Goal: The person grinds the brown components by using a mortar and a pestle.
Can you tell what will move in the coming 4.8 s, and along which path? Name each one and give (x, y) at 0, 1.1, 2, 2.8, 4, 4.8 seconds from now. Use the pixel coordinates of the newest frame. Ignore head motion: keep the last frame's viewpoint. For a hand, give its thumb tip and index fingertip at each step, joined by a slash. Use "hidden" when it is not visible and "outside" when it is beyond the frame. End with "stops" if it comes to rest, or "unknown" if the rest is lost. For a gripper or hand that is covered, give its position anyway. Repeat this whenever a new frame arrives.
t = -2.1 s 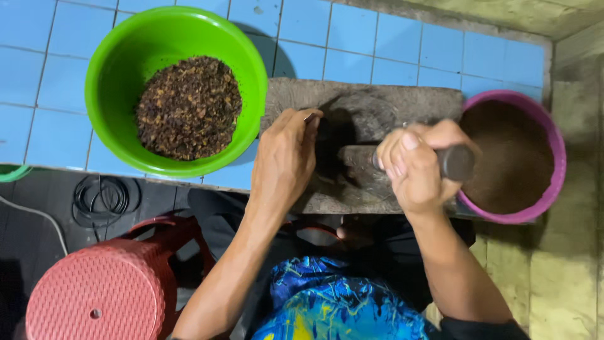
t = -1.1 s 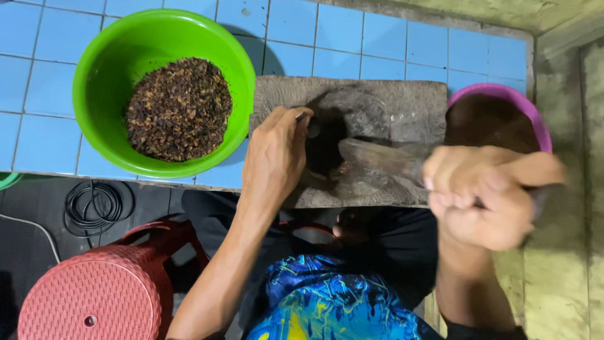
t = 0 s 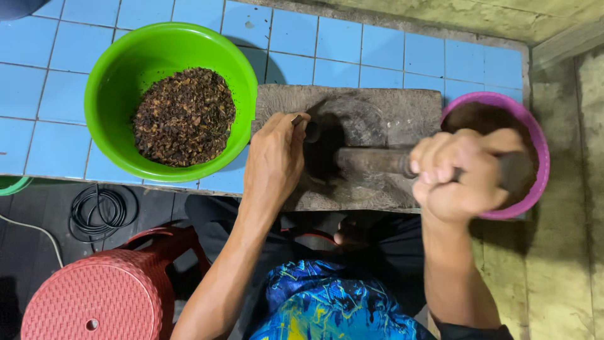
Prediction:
wooden pestle: (420, 164) (375, 162) (429, 184) (435, 179) (439, 152) (387, 143)
small metal spoon: (302, 123) (298, 119) (335, 121) (348, 113) (318, 117) (309, 116)
left hand: (300, 123)/(307, 121) (299, 123)/(306, 119) (324, 128)/(336, 121) (337, 123)/(334, 132) (317, 117)/(321, 117) (310, 119)/(318, 112)
right hand: (470, 153)/(446, 180) (371, 140)/(384, 170) (469, 185)/(463, 208) (456, 180)/(451, 209) (467, 138)/(466, 163) (388, 116)/(398, 143)

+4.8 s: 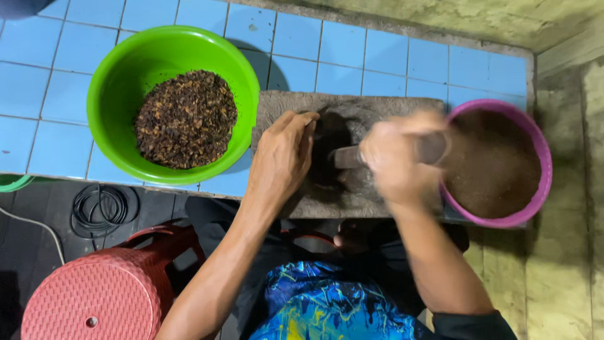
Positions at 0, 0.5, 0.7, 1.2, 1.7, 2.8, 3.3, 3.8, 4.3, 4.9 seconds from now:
wooden pestle: (387, 154) (437, 172) (425, 162) (439, 202) (436, 181) (447, 202) (459, 209) (452, 210) (382, 150) (445, 165)
small metal spoon: (310, 124) (312, 122) (310, 124) (346, 151) (335, 154) (341, 152) (330, 166) (339, 154) (311, 128) (314, 135)
left hand: (310, 126)/(318, 119) (311, 126)/(316, 123) (310, 125)/(316, 122) (339, 148)/(341, 149) (328, 156)/(332, 154) (334, 152)/(331, 154) (326, 172)/(337, 163) (333, 158)/(341, 154) (312, 134)/(319, 130) (314, 137)/(317, 131)
right hand: (388, 128)/(397, 154) (490, 176)/(472, 196) (441, 159)/(444, 169) (445, 210)/(467, 225) (455, 175)/(454, 198) (496, 209)/(487, 236) (510, 223)/(524, 232) (506, 218)/(505, 234) (385, 127)/(393, 145) (463, 169)/(485, 181)

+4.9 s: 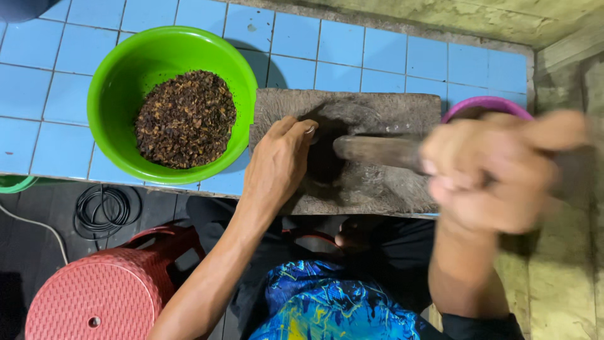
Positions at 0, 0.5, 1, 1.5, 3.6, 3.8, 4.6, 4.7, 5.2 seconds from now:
wooden pestle: (439, 159) (432, 179) (424, 178) (448, 194) (420, 166) (387, 168) (442, 202) (443, 205) (429, 168)
small metal spoon: (311, 132) (343, 150) (337, 155) (344, 145) (306, 133) (311, 122) (338, 133) (342, 136) (305, 139)
left hand: (310, 134)/(314, 129) (335, 147)/(337, 146) (330, 151)/(335, 149) (343, 148)/(337, 150) (305, 131)/(312, 126) (310, 126)/(318, 120) (325, 142)/(334, 145) (326, 141)/(333, 145) (306, 141)/(314, 138)
right hand: (457, 163)/(479, 174) (451, 169)/(448, 200) (438, 161)/(439, 189) (492, 196)/(478, 227) (433, 166)/(443, 177) (384, 149)/(397, 172) (481, 206)/(477, 233) (478, 206)/(469, 235) (441, 164)/(447, 186)

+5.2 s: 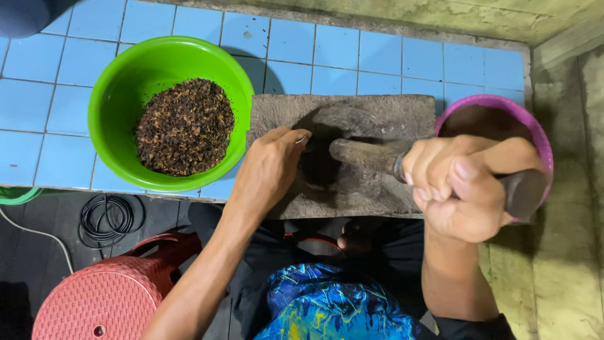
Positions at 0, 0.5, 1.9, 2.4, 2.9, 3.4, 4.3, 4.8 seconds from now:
wooden pestle: (420, 168) (400, 170) (394, 155) (417, 175) (392, 187) (387, 163) (375, 176) (400, 181)
small metal spoon: (301, 141) (302, 141) (303, 143) (321, 147) (329, 132) (295, 127) (312, 130) (333, 124)
left hand: (303, 144)/(310, 140) (303, 143)/(311, 140) (302, 142)/(309, 140) (316, 153)/(319, 159) (322, 139)/(321, 147) (299, 131)/(310, 126) (309, 131)/(317, 125) (329, 127)/(333, 132)
right hand: (432, 164)/(439, 185) (422, 148)/(428, 167) (388, 134)/(395, 168) (435, 158)/(435, 189) (394, 171)/(402, 195) (397, 147)/(400, 167) (370, 154)/(377, 176) (403, 178)/(415, 196)

